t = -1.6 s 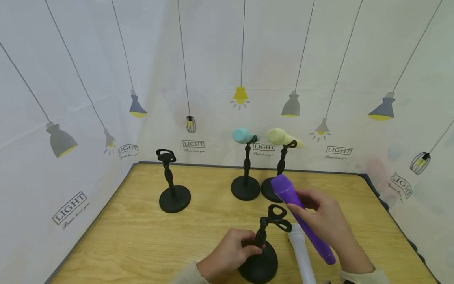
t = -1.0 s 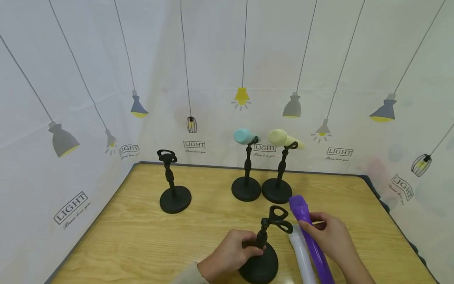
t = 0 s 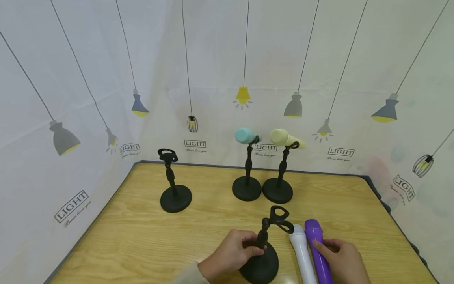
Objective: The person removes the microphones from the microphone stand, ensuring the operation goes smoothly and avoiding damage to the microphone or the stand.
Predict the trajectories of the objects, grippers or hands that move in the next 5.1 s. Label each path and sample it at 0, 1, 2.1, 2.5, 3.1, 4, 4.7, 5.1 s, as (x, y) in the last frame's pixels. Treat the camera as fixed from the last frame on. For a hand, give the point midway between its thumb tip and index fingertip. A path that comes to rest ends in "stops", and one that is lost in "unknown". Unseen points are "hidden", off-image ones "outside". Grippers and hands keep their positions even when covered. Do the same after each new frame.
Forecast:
right hand: (314, 235) (321, 241) (281, 228) (269, 227) (257, 228) (253, 225) stops

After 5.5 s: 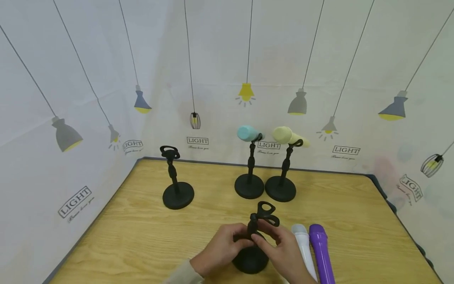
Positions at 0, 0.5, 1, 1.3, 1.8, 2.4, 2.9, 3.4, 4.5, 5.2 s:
black microphone stand: (252, 231) (240, 220) (229, 208) (223, 200) (212, 188) (205, 181) stops
left hand: (256, 233) (244, 221) (233, 210) (228, 202) (216, 192) (211, 186) (208, 183) (208, 190) (244, 181) (248, 170)
right hand: (252, 221) (246, 216) (238, 210) (236, 205) (232, 203) (228, 200) (228, 200) (238, 200) (261, 185) (266, 178)

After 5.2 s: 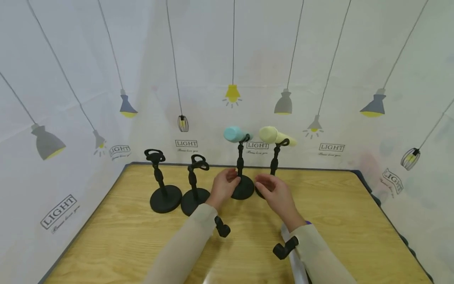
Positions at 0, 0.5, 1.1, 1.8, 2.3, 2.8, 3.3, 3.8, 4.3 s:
black microphone stand: (240, 165) (240, 165) (240, 175) (244, 189) (246, 204) (247, 219) (248, 229) stops
light blue microphone: (238, 135) (238, 135) (237, 145) (241, 157) (244, 170) (244, 185) (244, 195) (243, 196) (239, 197)
left hand: (238, 170) (242, 169) (243, 177) (246, 192) (249, 207) (249, 220) (251, 229) stops
right hand: (255, 178) (255, 178) (253, 181) (260, 180) (266, 181) (260, 182) (245, 190) (238, 193) (235, 194)

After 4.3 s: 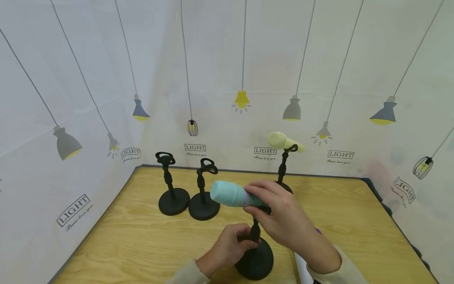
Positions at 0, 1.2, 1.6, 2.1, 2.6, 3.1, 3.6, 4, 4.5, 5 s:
light blue microphone: (250, 199) (239, 195) (234, 195) (224, 191) (197, 185) (219, 186) (242, 188) (258, 190) (279, 195) (299, 206)
right hand: (244, 197) (239, 195) (234, 194) (224, 191) (203, 187) (224, 187) (245, 190) (259, 192) (278, 196) (295, 206)

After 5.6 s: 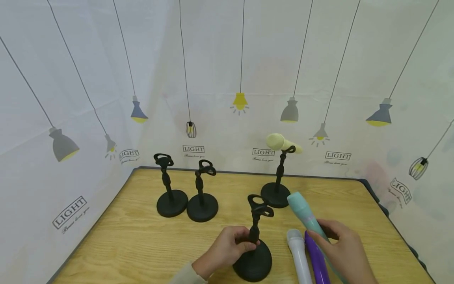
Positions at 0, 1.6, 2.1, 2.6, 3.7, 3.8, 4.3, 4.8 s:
light blue microphone: (313, 227) hidden hidden (334, 260) stops

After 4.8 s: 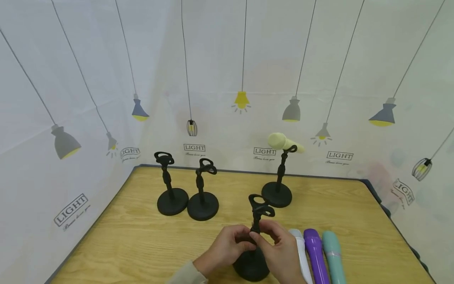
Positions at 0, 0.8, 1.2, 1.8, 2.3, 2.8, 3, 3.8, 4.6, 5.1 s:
black microphone stand: (255, 234) (254, 234) (254, 235) (254, 235) (246, 232) (233, 229) (226, 227) (196, 219) (173, 213) (161, 210)
left hand: (257, 236) (256, 235) (256, 235) (257, 235) (249, 233) (237, 230) (231, 228) (203, 220) (180, 213) (170, 210)
right hand: (251, 223) (250, 223) (259, 224) (256, 227) (256, 230) (249, 230) (246, 227) (228, 219) (209, 220) (202, 222)

